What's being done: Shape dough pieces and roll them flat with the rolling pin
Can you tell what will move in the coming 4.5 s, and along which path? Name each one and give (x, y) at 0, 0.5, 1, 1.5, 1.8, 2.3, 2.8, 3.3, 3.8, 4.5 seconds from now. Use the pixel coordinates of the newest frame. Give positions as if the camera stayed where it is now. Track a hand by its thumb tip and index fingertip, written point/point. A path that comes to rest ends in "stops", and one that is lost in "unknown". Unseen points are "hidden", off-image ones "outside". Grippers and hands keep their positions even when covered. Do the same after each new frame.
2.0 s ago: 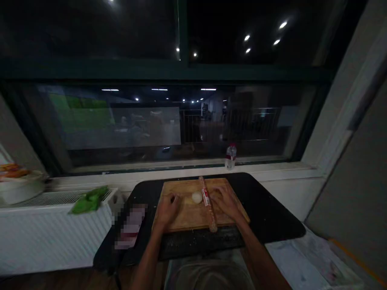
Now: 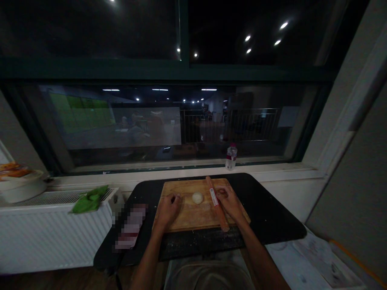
pale dough piece: (197, 197) (197, 197) (197, 197) (197, 197) (197, 197) (197, 197) (197, 197) (198, 192) (206, 190) (197, 199)
right hand: (217, 192)/(216, 188) (216, 192)/(215, 189) (216, 191)/(216, 189) (217, 191)/(214, 190) (217, 191)/(214, 190) (217, 190)/(214, 190) (208, 191)/(204, 188) (195, 191)/(195, 190) (203, 177)/(203, 185) (195, 207)/(189, 193)

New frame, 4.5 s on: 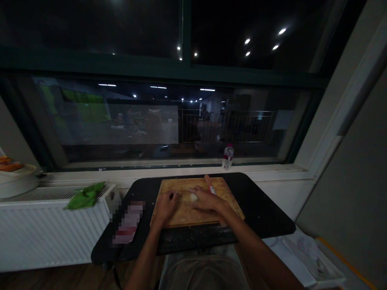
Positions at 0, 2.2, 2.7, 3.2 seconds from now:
left hand: (177, 191)/(178, 197) (206, 193)/(202, 176) (178, 168)/(178, 163) (186, 169)/(186, 164)

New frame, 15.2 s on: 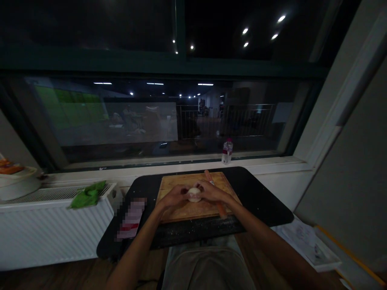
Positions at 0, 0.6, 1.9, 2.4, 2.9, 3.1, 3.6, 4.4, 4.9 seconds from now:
pale dough piece: (194, 193) (191, 187) (194, 186) (193, 186) (194, 183) (193, 187) stops
left hand: (194, 194)/(192, 192) (194, 185)/(192, 185) (192, 181)/(192, 181) (192, 180)/(191, 179) (194, 186)/(191, 179) (194, 189)/(192, 184) stops
right hand: (193, 196)/(193, 190) (193, 185)/(189, 183) (193, 180)/(191, 179) (193, 180)/(191, 178) (195, 178)/(193, 175) (194, 183)/(192, 179) (192, 187)/(191, 183) stops

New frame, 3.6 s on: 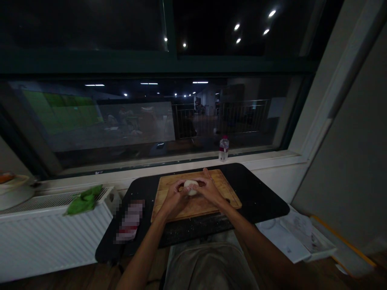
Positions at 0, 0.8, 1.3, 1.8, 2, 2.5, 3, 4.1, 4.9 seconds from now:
right hand: (189, 186)/(189, 182) (188, 186)/(191, 182) (188, 185)/(191, 182) (187, 185)/(191, 182) (188, 184)/(190, 180) (190, 178)/(189, 177) (188, 184)/(188, 185) (188, 186)/(188, 183) (191, 180)/(190, 182)

